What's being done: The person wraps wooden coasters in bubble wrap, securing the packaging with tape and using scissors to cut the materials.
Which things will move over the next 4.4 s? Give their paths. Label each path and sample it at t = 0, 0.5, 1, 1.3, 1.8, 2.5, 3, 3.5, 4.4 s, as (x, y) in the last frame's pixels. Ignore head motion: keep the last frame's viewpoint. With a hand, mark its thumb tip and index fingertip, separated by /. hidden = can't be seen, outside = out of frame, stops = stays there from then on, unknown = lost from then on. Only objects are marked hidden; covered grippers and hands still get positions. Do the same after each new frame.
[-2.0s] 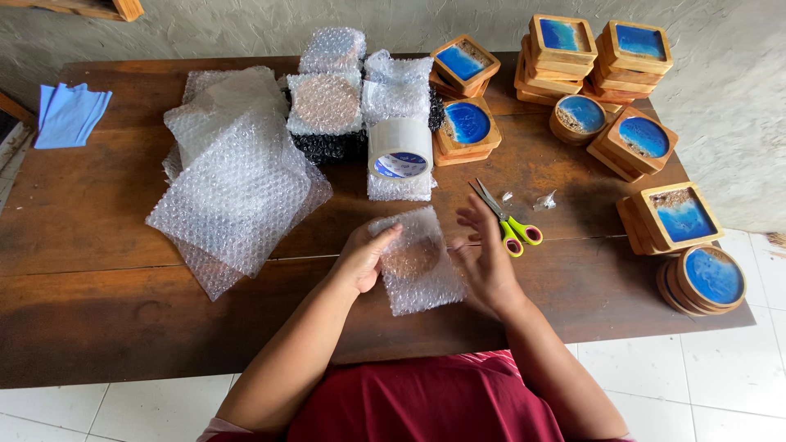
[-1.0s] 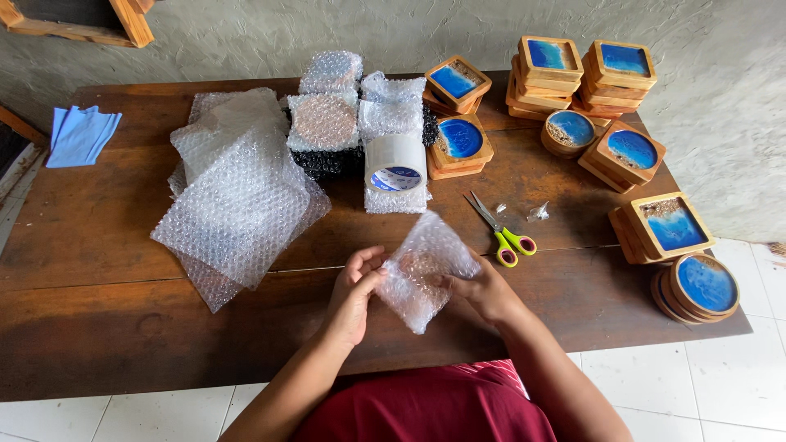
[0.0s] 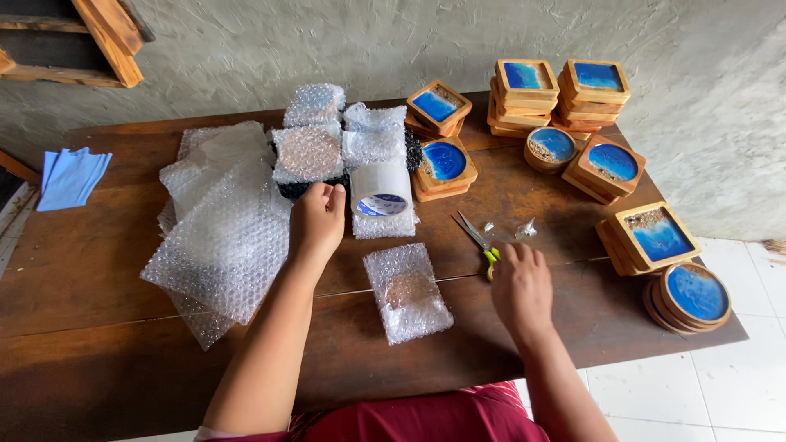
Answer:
green-handled scissors: (484, 247) (481, 253) (460, 187) (432, 180) (423, 180) (404, 197) (407, 188) (401, 199) (406, 265)
left hand: (342, 187)/(336, 198) (355, 180)/(352, 188) (351, 181)/(355, 191) (354, 190)/(355, 201) (356, 189)/(360, 195) (359, 198)/(365, 204) (356, 196)/(357, 205) (348, 181)/(352, 204) (352, 194)/(356, 199)
right hand: (492, 270)/(489, 256) (492, 277)/(499, 262) (431, 218)/(450, 194) (400, 192)/(425, 159) (395, 200)/(414, 170) (398, 213)/(396, 181) (407, 199)/(400, 171) (409, 204)/(392, 178) (406, 288)/(404, 252)

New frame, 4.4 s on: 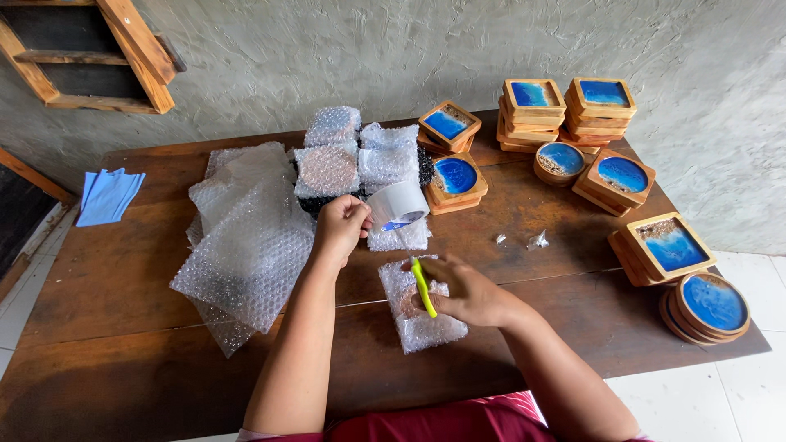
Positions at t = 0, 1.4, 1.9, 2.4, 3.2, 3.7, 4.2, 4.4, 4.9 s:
green-handled scissors: (418, 273) (384, 243) (386, 234) (389, 237) (397, 246) (482, 228) (486, 264) (482, 266) (463, 261)
small strip of clear tape: hidden hidden hidden hidden (365, 211) (369, 214) (382, 256) (394, 263) (424, 281)
left hand: (366, 209)/(370, 213) (364, 207)/(367, 209) (365, 207)/(368, 210) (367, 206)/(369, 210) (364, 205)/(367, 210) (364, 206)/(366, 210) (373, 250)/(381, 249) (392, 276)/(399, 273) (414, 294)/(420, 293)
right hand: (418, 296)/(416, 263) (381, 257)/(377, 273) (380, 250)/(370, 264) (374, 259)/(366, 266) (384, 259)/(378, 274) (474, 262)/(483, 231) (498, 282)/(506, 277) (506, 273)/(507, 278) (444, 272)/(442, 274)

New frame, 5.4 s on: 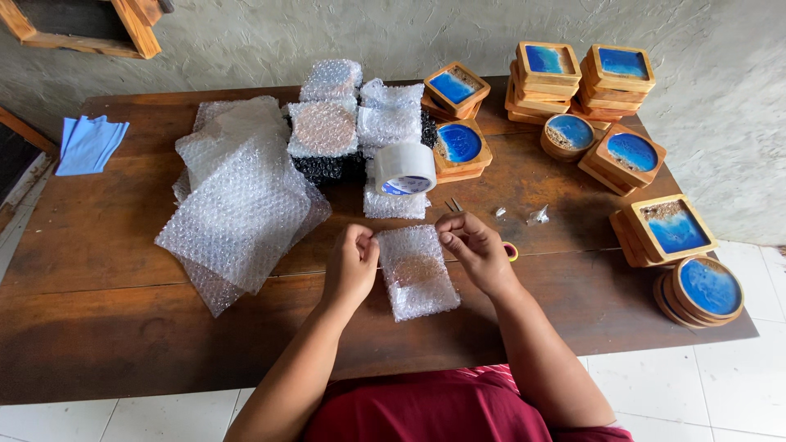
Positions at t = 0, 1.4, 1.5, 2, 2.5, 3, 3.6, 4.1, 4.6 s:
bubble-wrapped coaster: (416, 271) (416, 259) (416, 258) (425, 254) (416, 258) (408, 267) (410, 268) (402, 262) (409, 255)
small strip of clear tape: (405, 231) (462, 185) (464, 183) (471, 185) (463, 187) (435, 194) (425, 200) (437, 191) (459, 185)
left hand: (378, 240)/(379, 237) (396, 256)/(392, 244) (374, 243)/(382, 247) (394, 250)/(407, 239) (400, 246)/(393, 254) (398, 249)/(396, 243) (395, 268)/(396, 262) (391, 261)/(387, 263) (390, 255)/(386, 262)
right hand: (436, 241)/(437, 240) (431, 248)/(464, 195) (432, 245)/(469, 194) (442, 235)/(478, 194) (435, 236)/(471, 196) (419, 255)/(445, 192) (434, 263)/(434, 199) (423, 252)/(441, 193) (422, 249)/(469, 194)

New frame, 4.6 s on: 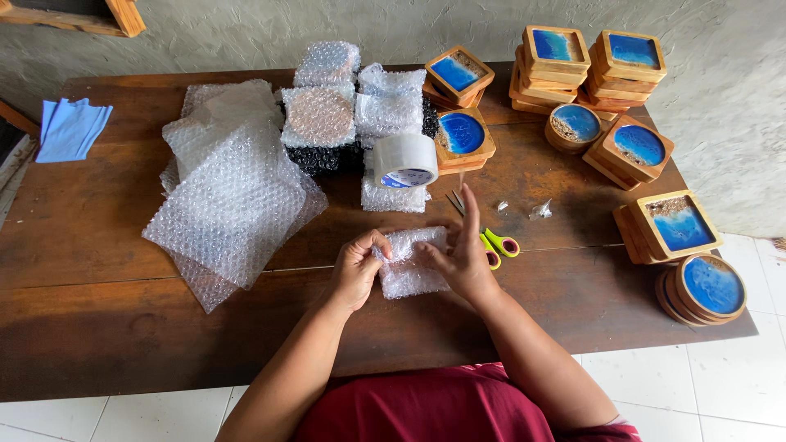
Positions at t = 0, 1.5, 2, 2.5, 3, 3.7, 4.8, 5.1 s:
bubble-wrapped coaster: (411, 262) (409, 240) (408, 236) (406, 236) (405, 236) (408, 232) (416, 270) (401, 247)
small strip of clear tape: (462, 180) (423, 242) (412, 249) (408, 243) (413, 241) hidden hidden hidden
left hand: (388, 252)/(384, 260) (404, 246)/(393, 240) (403, 247)/(390, 246) (398, 251)/(388, 249) (403, 251)/(391, 248) (397, 246)/(387, 244) (402, 251)/(395, 249) (346, 226)/(397, 225)
right hand: (422, 247)/(472, 190) (429, 246)/(424, 235) (413, 245)/(421, 246) (408, 238)/(419, 237) (411, 234)/(423, 235) (414, 262)/(415, 227) (430, 275)/(421, 260) (432, 266)/(419, 250)

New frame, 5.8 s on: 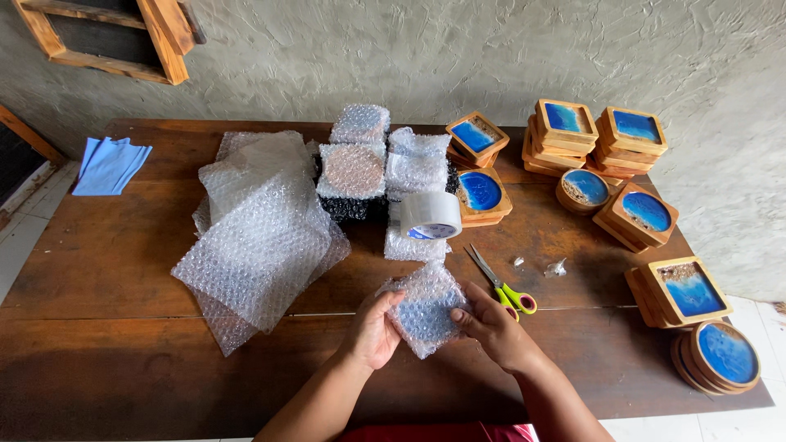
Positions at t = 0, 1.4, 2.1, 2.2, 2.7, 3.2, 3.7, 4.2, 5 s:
bubble-wrapped coaster: (426, 309) (412, 250) (362, 249) (361, 241) (358, 233) (341, 158) (346, 162) (343, 164) (427, 172)
bubble-wrapped coaster: (351, 171) (351, 173) (357, 203) (352, 195) (348, 219) (344, 177) stops
left hand: (401, 293)/(401, 293) (310, 168)/(325, 188) (321, 211)/(339, 217) (319, 213)/(339, 215) (301, 210)/(339, 204) (308, 211)/(316, 199) (337, 212)/(328, 193) (336, 215)/(327, 196) (421, 230)/(406, 194)
right hand: (454, 309)/(441, 293) (446, 255)/(438, 237) (397, 248)/(399, 223) (396, 246)/(398, 221) (384, 231)/(400, 214) (358, 154)/(378, 142) (346, 185)/(373, 156) (349, 212)/(334, 137) (419, 218)/(418, 137)

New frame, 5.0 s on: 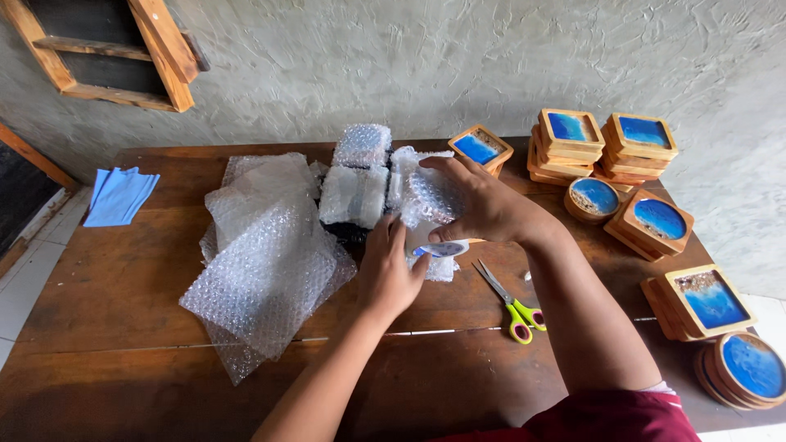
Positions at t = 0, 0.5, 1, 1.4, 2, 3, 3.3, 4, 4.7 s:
bubble-wrapped coaster: (430, 196) (473, 199) (418, 239) stops
roll of clear tape: (437, 242) (422, 261) (417, 313) (417, 312) (433, 325) (448, 327) (451, 330) (432, 322) (421, 319)
left hand: (427, 251)/(410, 215) (389, 261)/(387, 236) (387, 312)/(385, 286) (392, 311)/(386, 287) (408, 339)/(389, 283) (436, 336)/(431, 328) (442, 348)/(439, 337) (418, 336)/(414, 322) (280, 362)/(259, 363)
right hand: (424, 243)/(419, 160) (461, 249)/(463, 174) (423, 288)/(425, 230) (450, 282)/(438, 249) (463, 347)/(443, 299) (451, 316)/(448, 300) (446, 319)/(455, 308) (461, 300)/(465, 309) (273, 342)/(269, 329)

